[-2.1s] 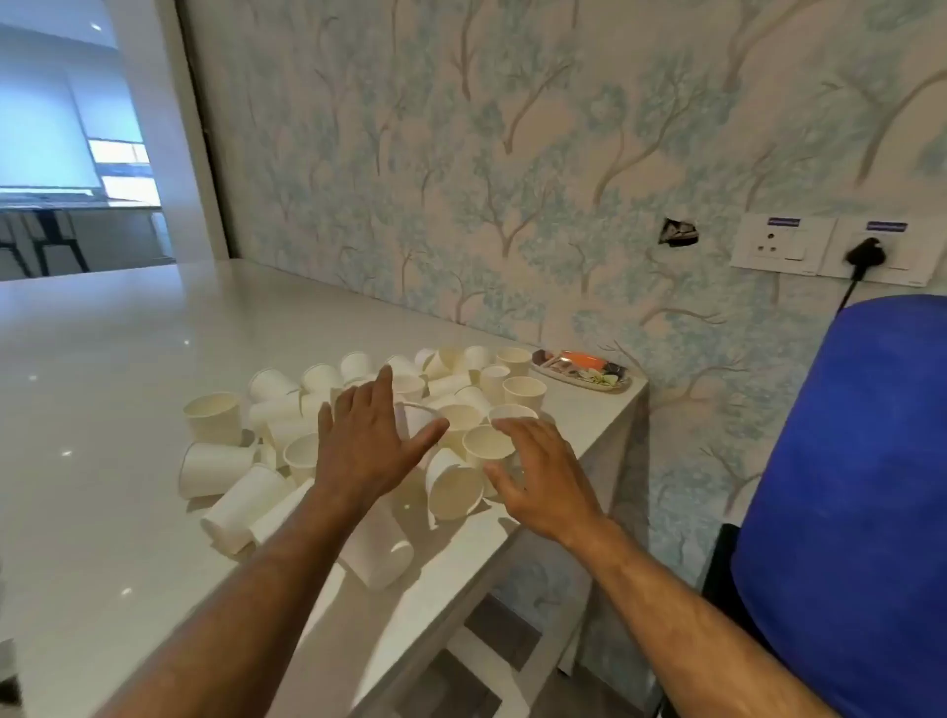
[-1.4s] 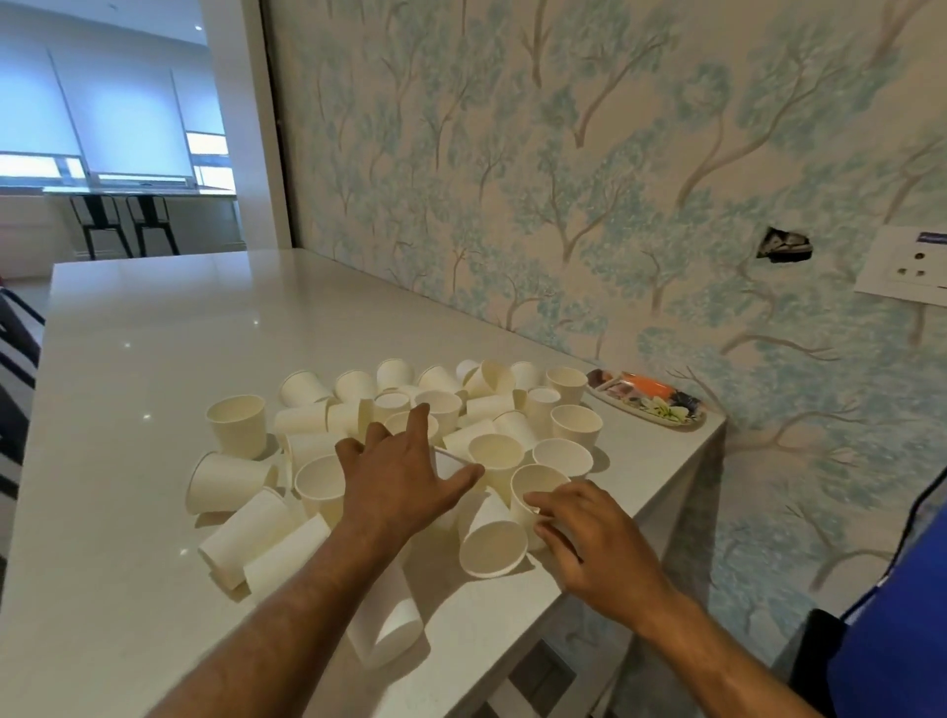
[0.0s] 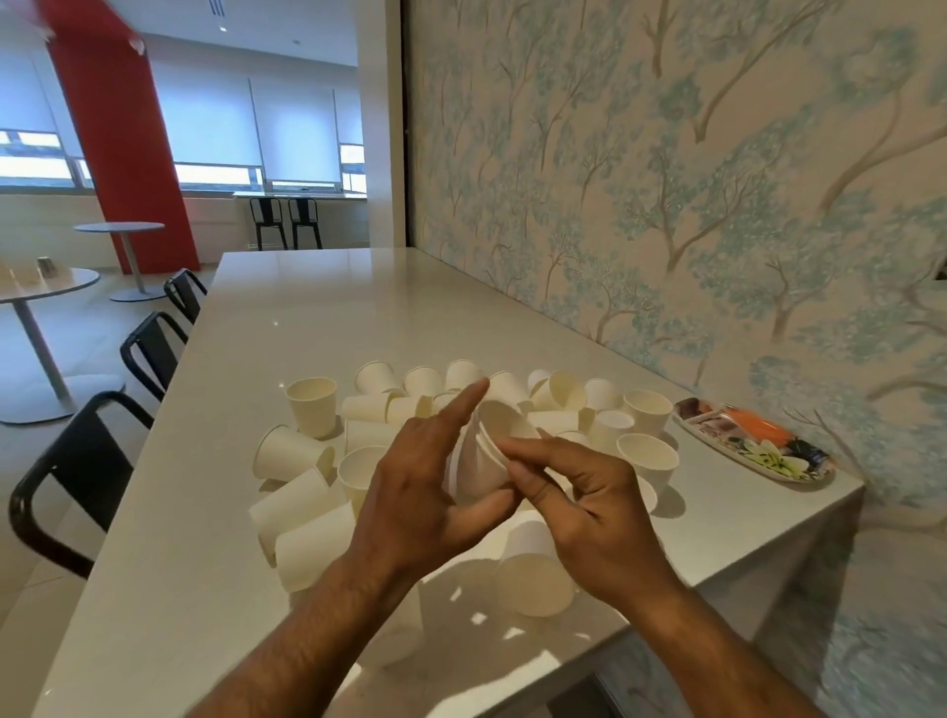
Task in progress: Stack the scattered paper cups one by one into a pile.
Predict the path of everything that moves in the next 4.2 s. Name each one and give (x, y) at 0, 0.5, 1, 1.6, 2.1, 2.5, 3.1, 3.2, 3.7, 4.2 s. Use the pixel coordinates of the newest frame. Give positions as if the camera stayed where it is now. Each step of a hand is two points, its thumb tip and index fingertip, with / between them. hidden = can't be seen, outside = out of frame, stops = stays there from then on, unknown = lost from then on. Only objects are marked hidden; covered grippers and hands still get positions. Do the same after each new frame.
white paper cup: (471, 465) (466, 481) (484, 492) (506, 485) (535, 504) (531, 500) (511, 481) (509, 482) (519, 490) (523, 486)
white paper cup: (500, 438) (485, 455) hidden hidden hidden hidden hidden hidden hidden hidden
white paper cup: (534, 570) (538, 565) (557, 464) (525, 455) (551, 476) hidden hidden hidden hidden hidden
white paper cup: (644, 496) (644, 496) (644, 496) (611, 506) (630, 448) (556, 465) (523, 443) (519, 443) (530, 456) hidden
white paper cup: (537, 495) (537, 495) (537, 495) hidden hidden hidden (553, 516) (551, 517) (590, 415) (537, 445)
left hand: (522, 486)/(475, 378) (516, 503)/(468, 410) (533, 527)/(501, 427) (552, 511)/(507, 411) (583, 539)/(535, 432) (593, 534)/(550, 418) (561, 506)/(510, 409) (559, 507)/(506, 410) (566, 519)/(507, 411) (567, 505)/(517, 412)
right hand: (513, 465)/(491, 435) (549, 560)/(529, 521) (591, 437)/(582, 403) (592, 493)/(601, 473) (647, 449)/(645, 425) (557, 486)/(533, 484) (545, 509)/(537, 488) (546, 511)/(535, 495) (629, 424)/(624, 393) (541, 510)/(560, 410)

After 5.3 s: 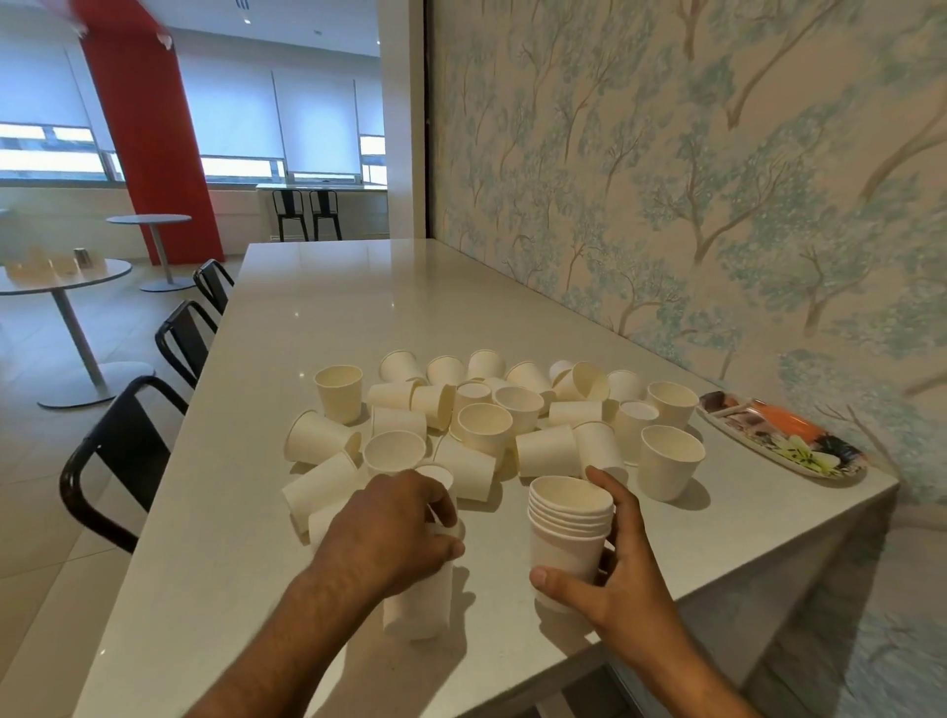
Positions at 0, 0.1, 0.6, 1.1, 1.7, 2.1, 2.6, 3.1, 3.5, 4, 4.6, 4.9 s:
white paper cup: (567, 560) (572, 560) (567, 545) (575, 528) (572, 524) (565, 533) (545, 530) (553, 528) (549, 522) (542, 530) (537, 531) (524, 530)
white paper cup: (420, 592) (432, 579) (561, 443) (578, 477) (581, 465) (572, 474) hidden hidden hidden hidden hidden hidden
white paper cup: (435, 480) (435, 480) (435, 480) (435, 480) (440, 519) (483, 461) (536, 411) (557, 442) (541, 460) (544, 469) (536, 470) hidden
white paper cup: (324, 524) (324, 524) (324, 524) (324, 524) (324, 524) (324, 524) (324, 524) (324, 524) (324, 524) (352, 540) (398, 514) (471, 401)
left hand: (467, 542)/(458, 512) (476, 523)/(470, 503) (569, 465)/(572, 444) (590, 478)/(591, 455) (449, 526)/(472, 467) (497, 487)/(483, 417) (552, 444)/(503, 388) (566, 484)/(522, 409) (578, 499)/(556, 449) (438, 513)/(437, 471) (456, 499)/(454, 488) (516, 413)/(507, 403)
right hand: (528, 581)/(586, 478) (535, 576)/(595, 477) (523, 565)/(592, 461) (524, 544)/(600, 434) (532, 544)/(607, 442) (528, 552)/(594, 452) (504, 548)/(571, 453) (505, 537)/(572, 449) (515, 535)/(591, 437) (502, 545)/(580, 444) (495, 551)/(574, 446) (483, 547)/(563, 441)

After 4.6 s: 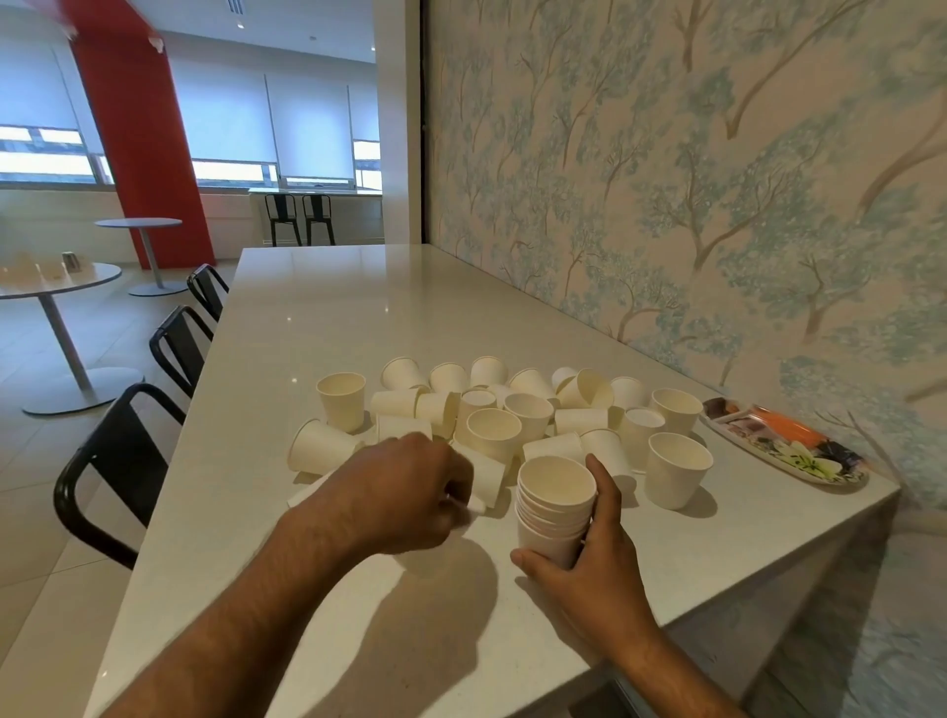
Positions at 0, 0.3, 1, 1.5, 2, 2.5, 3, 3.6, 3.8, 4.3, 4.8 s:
white paper cup: (549, 542) (537, 541) (538, 534) (534, 537) (526, 536) (539, 535) (543, 534) (537, 533) (545, 530) (564, 530) (561, 536)
white paper cup: (422, 530) (519, 420) (543, 464) (532, 469) hidden hidden hidden hidden hidden hidden hidden
white paper cup: (303, 496) (303, 496) (303, 496) (366, 517) (517, 425) (543, 461) (546, 461) hidden hidden hidden hidden
white paper cup: (405, 470) (405, 470) (405, 470) (405, 470) (405, 470) (410, 455) (414, 441) (533, 423) (547, 452) (564, 450) (557, 458)
white paper cup: (482, 475) (482, 475) (482, 475) (482, 475) (482, 475) (482, 475) (482, 475) (482, 475) (482, 475) (482, 475) (475, 432)
left hand: (467, 511)/(465, 499) (532, 424)/(523, 413) (469, 469)/(416, 432) (396, 553)/(382, 463) (565, 454)/(513, 366) (502, 423)/(472, 412) (419, 461)/(416, 451) (531, 428)/(539, 422) (549, 453)/(552, 465) (470, 442)/(434, 436) (453, 411)/(454, 434)
right hand: (507, 563)/(585, 456) (495, 559)/(574, 451) (499, 552)/(581, 441) (495, 554)/(574, 446) (487, 555)/(563, 440) (503, 556)/(579, 443) (505, 552)/(580, 447) (495, 552)/(565, 445) (501, 543)/(572, 437) (523, 547)/(597, 446) (523, 557)/(580, 464)

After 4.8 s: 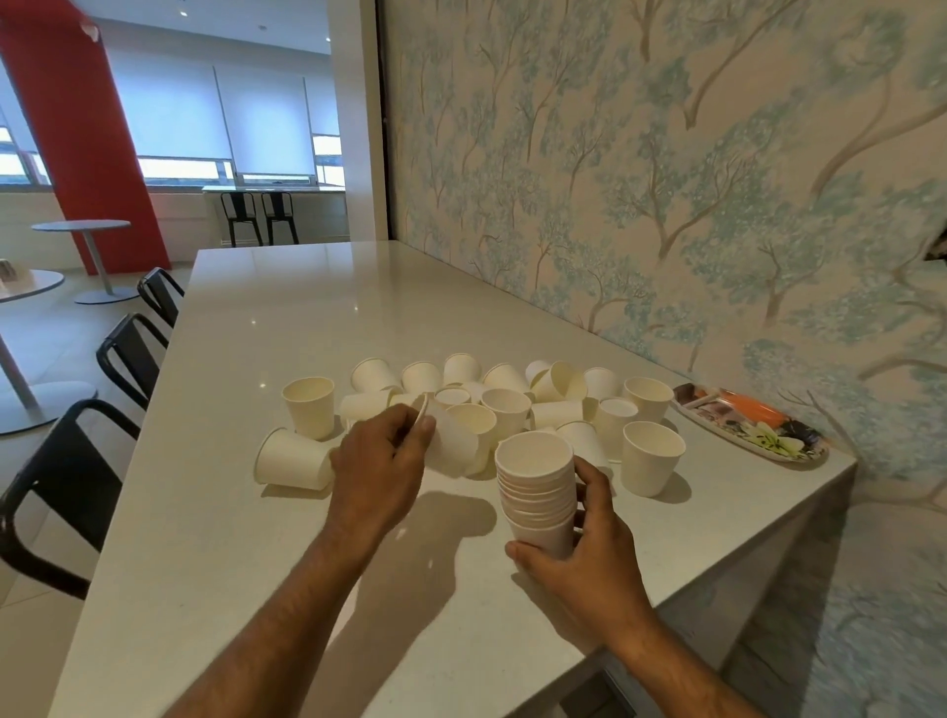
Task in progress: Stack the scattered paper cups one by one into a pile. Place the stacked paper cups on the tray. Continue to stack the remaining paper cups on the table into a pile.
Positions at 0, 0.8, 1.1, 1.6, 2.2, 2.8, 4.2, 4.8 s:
white paper cup: (542, 533) (561, 516) (622, 475) (786, 456) (857, 382) (792, 380) stops
white paper cup: (445, 440) (523, 444) hidden hidden hidden hidden hidden hidden
white paper cup: (650, 457) (650, 457) (650, 457) (650, 457) (650, 457) (650, 457) (651, 451) (546, 480)
left hand: (426, 412)/(428, 436) (573, 504)/(542, 435) (581, 447)/(559, 421) (737, 462)/(705, 437) (720, 539)/(712, 504) (720, 536)/(715, 499) (685, 519)/(661, 493) (596, 512)/(542, 448)
right hand: (504, 557)/(557, 459) (508, 537)/(565, 437) (591, 501)/(656, 425) (734, 453)/(775, 433) (796, 382)/(881, 373) (749, 392)/(811, 370) (656, 462)/(646, 446) (572, 483)/(566, 456)

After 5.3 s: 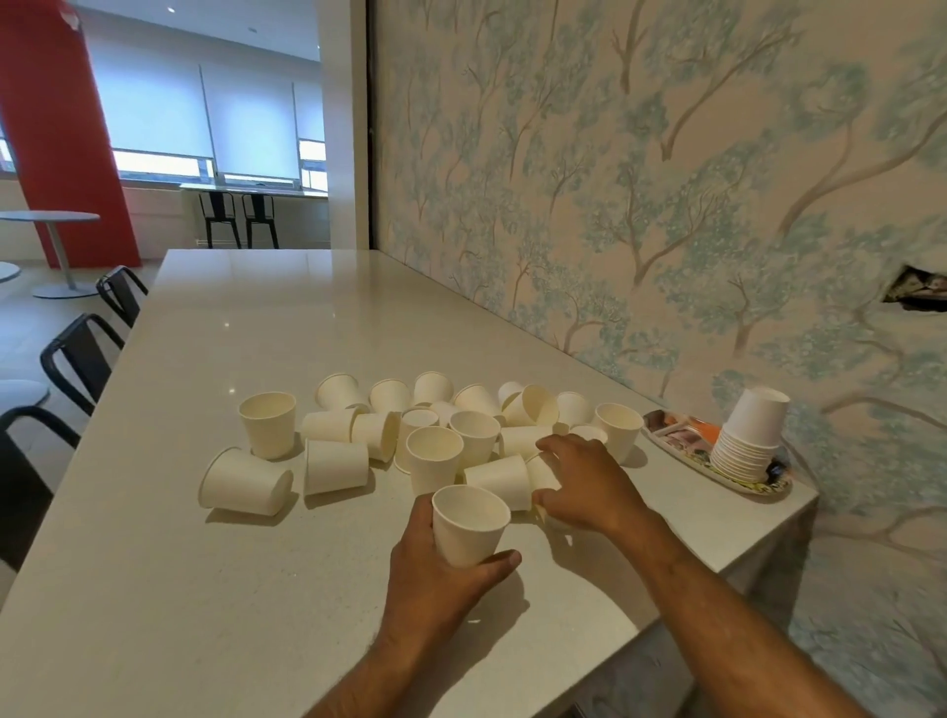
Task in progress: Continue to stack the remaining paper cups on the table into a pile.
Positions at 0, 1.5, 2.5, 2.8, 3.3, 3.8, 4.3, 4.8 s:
white paper cup: (469, 524) (470, 534) (403, 501) (400, 498) (424, 509) (427, 506) (432, 508) (439, 512)
white paper cup: (546, 480) (479, 506) hidden hidden hidden hidden hidden hidden
white paper cup: (499, 480) (519, 478) (409, 471) (405, 469) hidden hidden hidden hidden
white paper cup: (434, 457) (434, 457) (434, 457) (440, 450) (445, 452) (438, 471) (446, 472) hidden
white paper cup: (475, 435) (475, 435) (475, 435) (475, 435) (475, 435) (475, 435) (471, 433) (451, 473)
left hand: (523, 557)/(460, 492) (519, 561)/(463, 490) (452, 517)/(394, 474) (449, 514)/(388, 471) (473, 528)/(415, 476) (476, 524)/(416, 472) (478, 527)/(422, 475) (487, 532)/(434, 476)
right hand: (534, 497)/(538, 447) (533, 484)/(528, 478) (480, 466)/(444, 464) (455, 483)/(442, 478) (486, 448)/(473, 423) (494, 458)/(467, 448) (498, 446)/(487, 440) (476, 497)/(456, 482)

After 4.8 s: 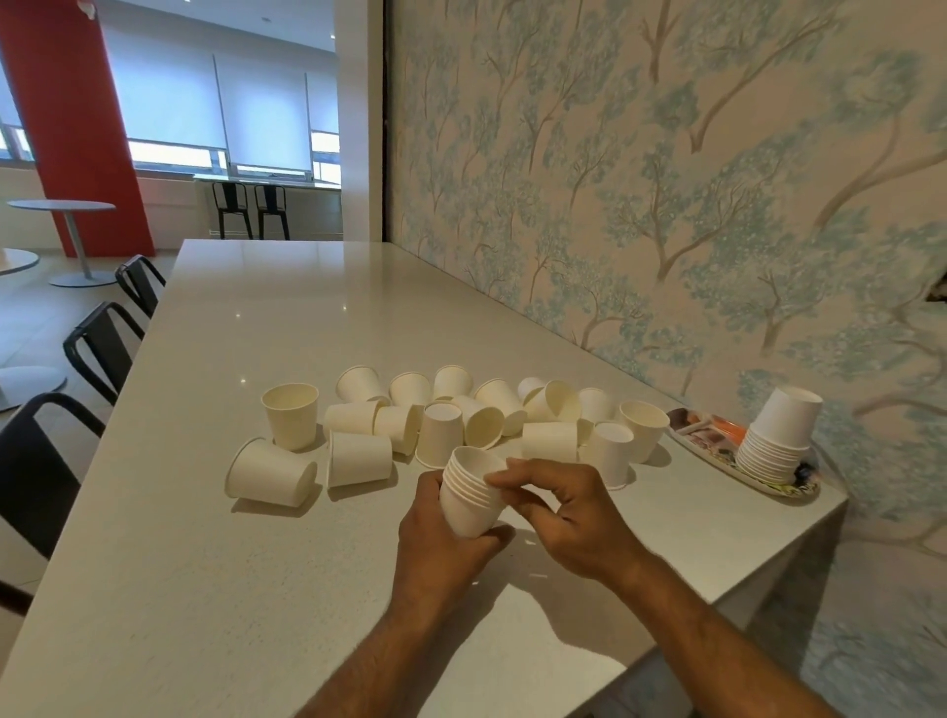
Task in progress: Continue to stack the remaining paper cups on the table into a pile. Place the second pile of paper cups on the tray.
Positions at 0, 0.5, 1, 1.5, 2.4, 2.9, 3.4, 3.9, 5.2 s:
white paper cup: (468, 508) (473, 508) (477, 513) (481, 513) (483, 514) (490, 516) (497, 523) (525, 526) (845, 352)
white paper cup: (550, 441) (550, 441) (549, 413) (502, 469) (503, 468) hidden hidden hidden hidden
white paper cup: (608, 453) (608, 453) (608, 453) (608, 453) (578, 455) (555, 451) (524, 487) (542, 478) hidden
left hand: (516, 528)/(461, 471) (519, 529)/(462, 473) (520, 539)/(476, 486) (524, 539)/(476, 478) (525, 537)/(476, 477) (530, 542)/(484, 480) (553, 548)/(499, 473) (580, 534)/(504, 445) (768, 366)/(783, 390)
right hand: (507, 493)/(487, 478) (551, 464)/(554, 449) (574, 427)/(585, 404) (541, 470)/(537, 452) (554, 483)/(571, 434) (544, 485)/(531, 411) (513, 533)/(467, 421) (557, 467)/(573, 391) (822, 349)/(856, 331)

